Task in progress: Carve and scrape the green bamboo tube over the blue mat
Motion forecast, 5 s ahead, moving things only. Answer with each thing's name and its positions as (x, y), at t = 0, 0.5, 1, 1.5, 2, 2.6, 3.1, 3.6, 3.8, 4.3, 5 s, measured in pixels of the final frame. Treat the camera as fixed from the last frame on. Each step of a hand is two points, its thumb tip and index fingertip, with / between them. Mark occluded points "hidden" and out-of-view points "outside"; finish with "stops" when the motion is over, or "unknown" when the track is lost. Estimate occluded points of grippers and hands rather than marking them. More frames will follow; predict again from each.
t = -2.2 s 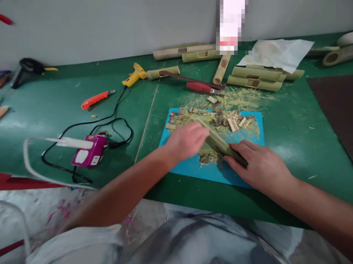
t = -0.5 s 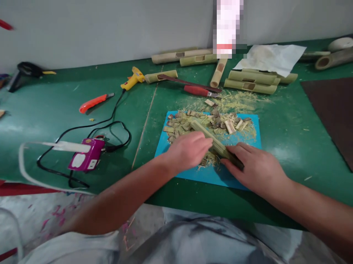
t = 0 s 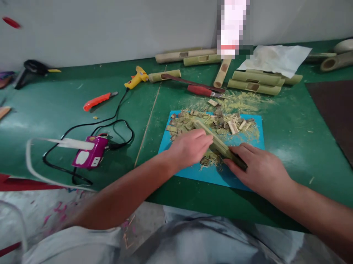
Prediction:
small scraper blade: hidden hidden hidden (198, 125) (198, 125) (197, 125) (195, 123) (200, 130) (202, 132) (195, 125) hidden
left hand: (206, 132)/(205, 134) (204, 132)/(205, 131) (208, 139)/(208, 140) (207, 135)/(206, 136) (209, 136)/(210, 135) (198, 125)/(200, 123) (196, 124)/(198, 122) (207, 137)/(209, 134) (204, 135)/(207, 131) (195, 124)/(198, 123) (199, 128)/(200, 129)

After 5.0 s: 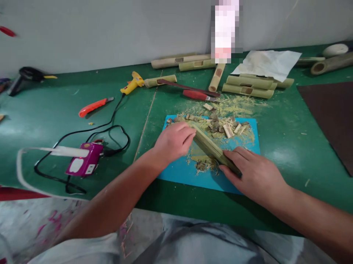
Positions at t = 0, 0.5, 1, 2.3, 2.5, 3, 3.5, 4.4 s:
left hand: (195, 133)/(196, 134) (199, 140)/(200, 142) (202, 142)/(202, 144) (205, 144)/(205, 145) (206, 146)/(207, 147) (202, 142)/(205, 139) (213, 152)/(212, 152) (207, 150)/(209, 146)
right hand: (224, 164)/(225, 157) (223, 164)/(225, 157) (223, 164)/(225, 157) (223, 165)/(225, 157) (223, 164)/(225, 157) (224, 165)/(226, 157) (228, 166)/(231, 166) (226, 166)/(229, 164)

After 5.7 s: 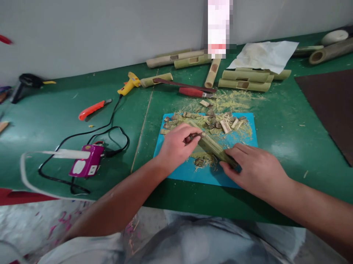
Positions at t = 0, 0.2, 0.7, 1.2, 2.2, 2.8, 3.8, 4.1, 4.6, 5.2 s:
small scraper blade: (196, 135) (196, 133) (190, 127) (190, 127) hidden hidden hidden hidden hidden hidden
left hand: (198, 137)/(202, 134) (196, 135)/(198, 134) (191, 128)/(192, 128) (191, 128)/(193, 125) (202, 137)/(204, 138) (197, 133)/(198, 135) (202, 140)/(203, 140) (205, 142)/(207, 141) (205, 142)/(206, 139) (209, 147)/(209, 149)

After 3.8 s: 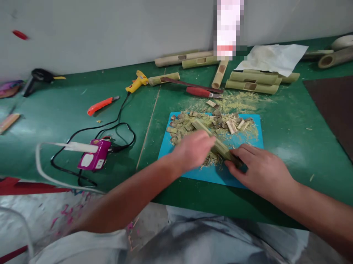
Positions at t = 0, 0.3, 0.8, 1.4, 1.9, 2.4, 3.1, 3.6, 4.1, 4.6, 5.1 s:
left hand: (208, 138)/(208, 139) (210, 141)/(212, 140) (210, 141)/(212, 139) (215, 146)/(214, 148) (213, 142)/(211, 145) (213, 141)/(210, 145) (213, 143)/(211, 146) (211, 142)/(211, 144) (211, 143)/(211, 145) (214, 147)/(212, 149) (213, 144)/(210, 146)

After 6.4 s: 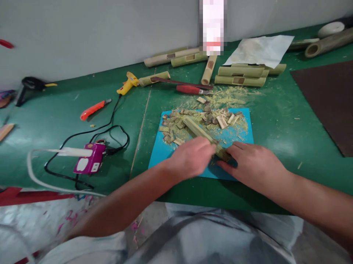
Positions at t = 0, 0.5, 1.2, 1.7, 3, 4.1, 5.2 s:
small scraper blade: hidden hidden hidden hidden hidden (200, 136) (194, 126)
left hand: (211, 148)/(208, 151) (210, 146)/(209, 148) (217, 154)/(214, 157) (217, 150)/(214, 151) (210, 146)/(208, 149) (202, 139)/(204, 136) (194, 127)/(196, 123)

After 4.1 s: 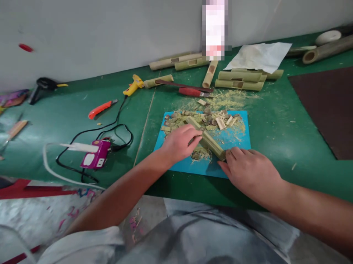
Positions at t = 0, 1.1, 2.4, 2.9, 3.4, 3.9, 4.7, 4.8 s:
small scraper blade: (199, 136) (193, 126) (196, 135) hidden hidden hidden hidden hidden
left hand: (201, 139)/(203, 136) (194, 128)/(196, 124) (198, 138)/(201, 131) (198, 136)/(202, 132) (202, 141)/(206, 136) stops

